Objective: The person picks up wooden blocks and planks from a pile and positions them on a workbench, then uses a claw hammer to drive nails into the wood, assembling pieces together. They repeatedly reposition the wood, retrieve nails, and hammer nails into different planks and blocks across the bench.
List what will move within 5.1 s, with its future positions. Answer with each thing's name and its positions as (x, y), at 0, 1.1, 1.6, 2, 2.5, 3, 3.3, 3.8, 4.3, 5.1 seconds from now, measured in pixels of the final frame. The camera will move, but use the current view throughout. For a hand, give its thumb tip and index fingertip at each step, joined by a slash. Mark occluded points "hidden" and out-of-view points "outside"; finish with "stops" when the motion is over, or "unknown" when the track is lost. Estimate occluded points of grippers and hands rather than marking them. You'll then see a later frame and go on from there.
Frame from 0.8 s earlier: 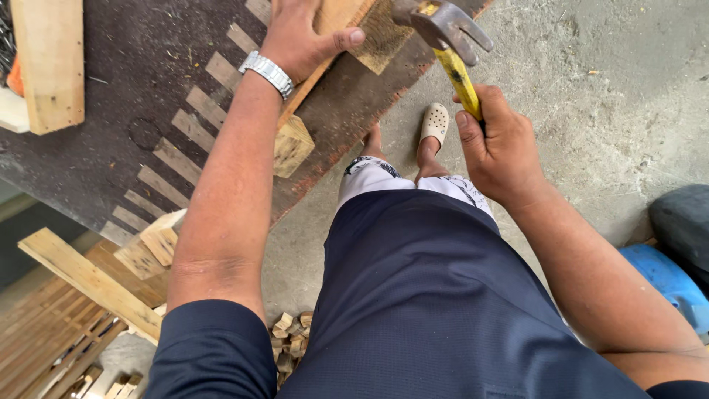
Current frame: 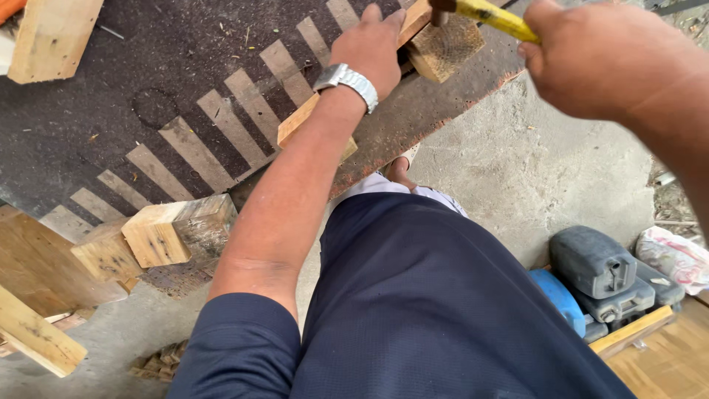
yellow-handled claw hammer: (487, 14) outside (476, 9) outside outside (480, 45) (480, 37) outside (489, 14) (478, 6)
wooden plank with three attached blocks: (419, 22) (425, 18) (420, 13) (423, 2) (418, 8) (415, 32) (419, 33) (416, 28) (412, 31) (410, 29)
left hand: (381, 49)/(398, 6) (383, 51)/(400, 10) (375, 51)/(393, 13) (371, 45)/(391, 8) (373, 49)/(394, 9) (373, 59)/(390, 25) stops
right hand: (528, 23)/(545, 23) (523, 34)/(544, 23) (526, 24)/(522, 27) (526, 25)/(521, 26) (513, 29)/(523, 24) (529, 72)/(528, 66) (519, 46)/(531, 38) (529, 15)/(543, 15) (524, 34)/(541, 37) (513, 10)/(517, 12)

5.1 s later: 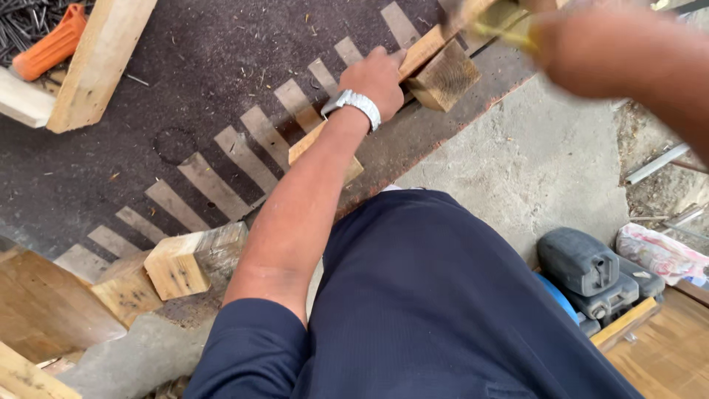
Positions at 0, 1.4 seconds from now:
yellow-handled claw hammer: (496, 31) (654, 149)
wooden plank with three attached blocks: (422, 53) (470, 63)
left hand: (387, 82)/(402, 51) (450, 119)/(417, 58)
right hand: (531, 34)/(533, 36) (620, 190)/(620, 181)

